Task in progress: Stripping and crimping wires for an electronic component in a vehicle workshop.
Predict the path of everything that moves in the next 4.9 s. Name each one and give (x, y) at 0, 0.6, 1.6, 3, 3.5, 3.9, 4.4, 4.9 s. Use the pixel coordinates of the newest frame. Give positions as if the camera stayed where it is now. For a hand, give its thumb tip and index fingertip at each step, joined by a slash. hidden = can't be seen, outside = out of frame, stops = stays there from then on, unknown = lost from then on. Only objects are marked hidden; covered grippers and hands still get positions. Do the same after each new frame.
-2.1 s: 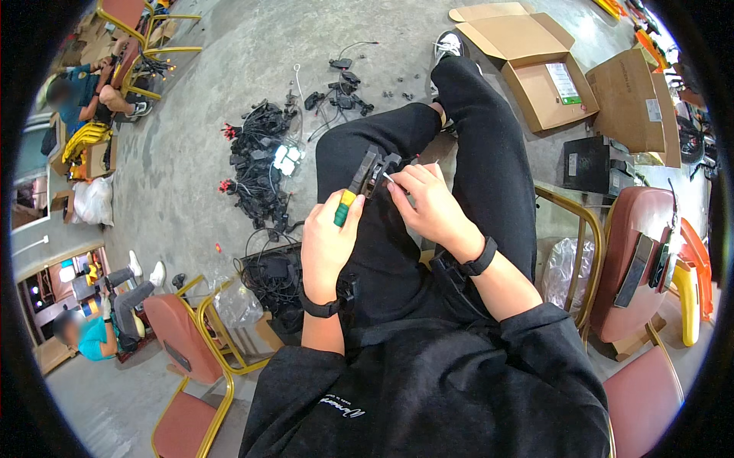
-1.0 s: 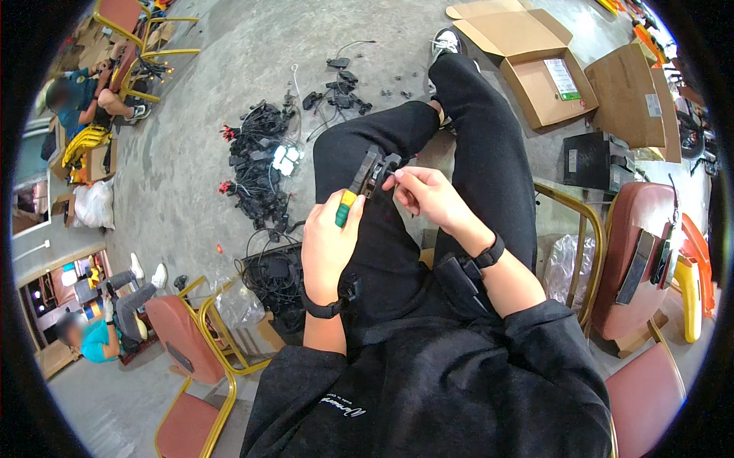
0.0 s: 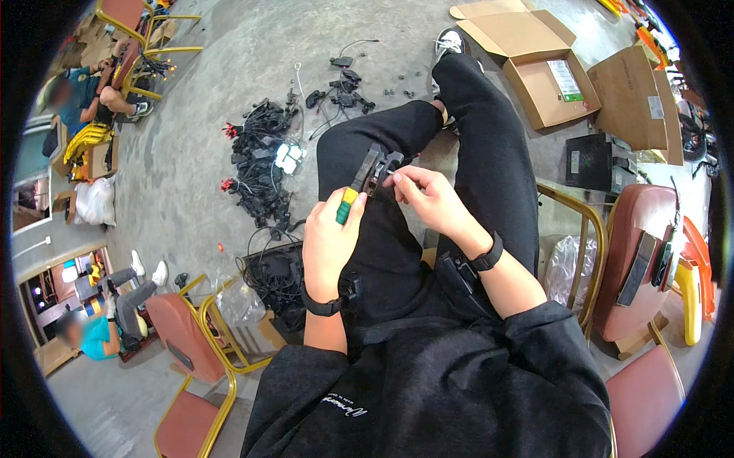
right hand: (394, 176)/(388, 189) (391, 185)/(392, 182) (394, 183)/(395, 179) (394, 185)/(394, 175) (391, 184)/(388, 186) (392, 184)/(391, 179) (393, 185)/(392, 175) (391, 178)/(383, 190)

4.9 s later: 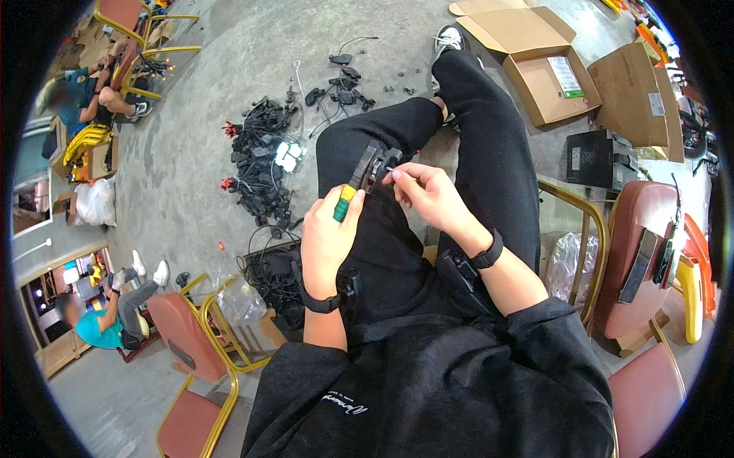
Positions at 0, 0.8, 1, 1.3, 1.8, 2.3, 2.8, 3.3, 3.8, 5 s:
black plastic component with cable: (382, 165) (385, 166) (387, 167) (385, 165) (384, 166) (384, 166) (384, 166) (383, 167) (385, 168) (367, 166)
right hand: (392, 175)/(384, 187) (393, 175)/(388, 187) (397, 172)/(389, 191) (393, 179)/(394, 181) (393, 185)/(394, 175) (394, 175)/(387, 193) (394, 182)/(396, 175) (391, 183)/(394, 176) (393, 172)/(384, 190) (395, 171)/(386, 182)

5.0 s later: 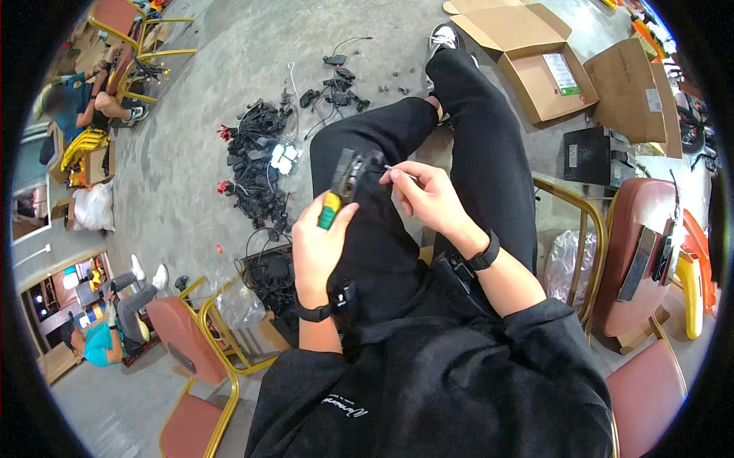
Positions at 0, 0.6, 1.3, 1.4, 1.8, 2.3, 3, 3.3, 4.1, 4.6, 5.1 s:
green and yellow pliers: (333, 200) (275, 92) (258, 100) (242, 115) (267, 225) (265, 219) (267, 230) (308, 226) (335, 167) (308, 180) (355, 192)
silver hex key: (401, 173) (406, 176) (427, 179) (453, 198) (548, 200) (543, 183) (535, 161) (532, 152) (452, 153) (408, 182) (432, 152)
black plastic component with cable: (362, 168) (289, 68) hidden hidden hidden hidden hidden hidden hidden hidden hidden
black plastic component with cable: hidden hidden hidden hidden (539, 176) (504, 179) (506, 163) (527, 140) (413, 168) (377, 188) (410, 153)
left hand: (355, 205)/(336, 199) (288, 83)/(283, 98) (267, 97)/(265, 101) (248, 116)/(251, 114) (260, 225)/(271, 202) (258, 206)/(270, 194) (258, 214)/(269, 204) (300, 217)/(310, 197) (360, 165)/(342, 133) (350, 183)/(319, 157) (363, 202)/(346, 176)
right hand: (390, 173)/(381, 184) (397, 178)/(390, 184) (424, 185)/(417, 182) (455, 204)/(445, 200) (550, 198)/(535, 195) (508, 187)/(510, 185) (500, 165)/(503, 172) (523, 142)/(522, 141) (401, 194)/(409, 147) (390, 211)/(380, 179) (411, 166)/(409, 148)

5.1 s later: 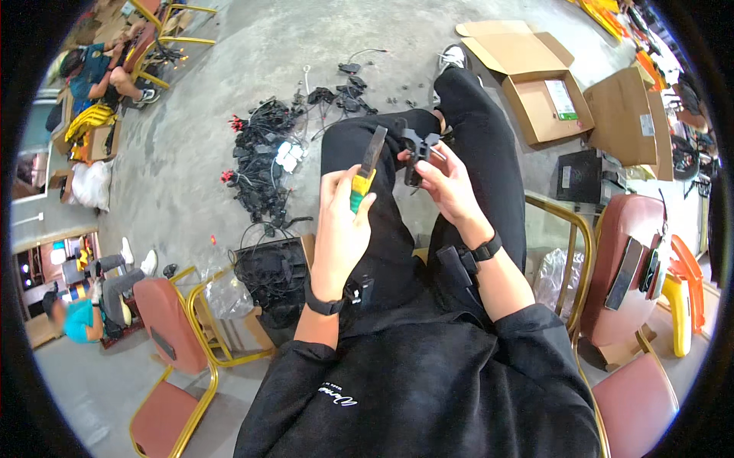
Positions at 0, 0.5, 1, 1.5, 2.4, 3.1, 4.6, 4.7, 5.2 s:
green and yellow pliers: (362, 183) (372, 199) (366, 212) (364, 219) (361, 224) (362, 227) (356, 204) stops
silver hex key: (437, 153) (424, 170) (425, 176) (421, 169) (420, 176) (418, 180) (406, 211) stops
black plastic component with cable: (416, 153) (403, 178) (395, 185) (393, 191) (391, 197) (389, 198) (384, 177) stops
left hand: (369, 193)/(357, 167) (377, 210)/(366, 179) (365, 222)/(360, 189) (368, 225)/(360, 195) (365, 233)/(356, 205) (371, 229)/(358, 204) (366, 212)/(354, 203) stops
right hand: (417, 164)/(416, 149) (401, 191)/(401, 168) (403, 191)/(403, 187) (402, 194)/(394, 170) (400, 202)/(391, 181) (397, 204)/(390, 183) (401, 174)/(396, 194) stops

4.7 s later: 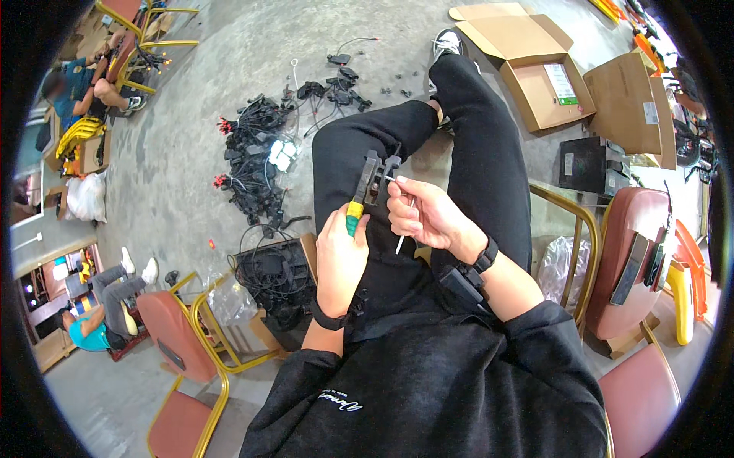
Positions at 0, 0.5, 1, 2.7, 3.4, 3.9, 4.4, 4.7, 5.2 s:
silver hex key: (407, 214) (407, 213) (404, 204) (390, 179) (391, 178) (391, 179) (388, 179) (408, 212) (391, 177)

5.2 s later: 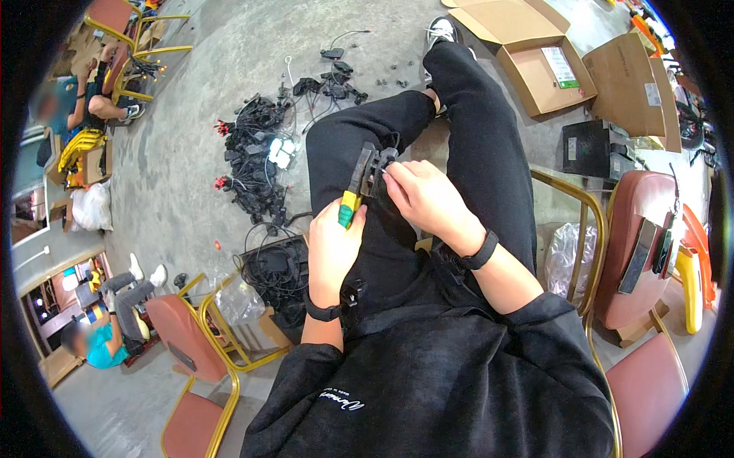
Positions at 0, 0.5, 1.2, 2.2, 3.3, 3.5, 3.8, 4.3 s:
silver hex key: (385, 171) (400, 201) (386, 170) (387, 169) (395, 176) (387, 167) stops
right hand: (385, 176)/(394, 176) (389, 169)/(383, 193) (385, 176)/(386, 185) (387, 172)/(384, 189) (385, 182)/(389, 180) (392, 175)/(386, 184) (389, 172)/(376, 185) (393, 171)/(389, 195)

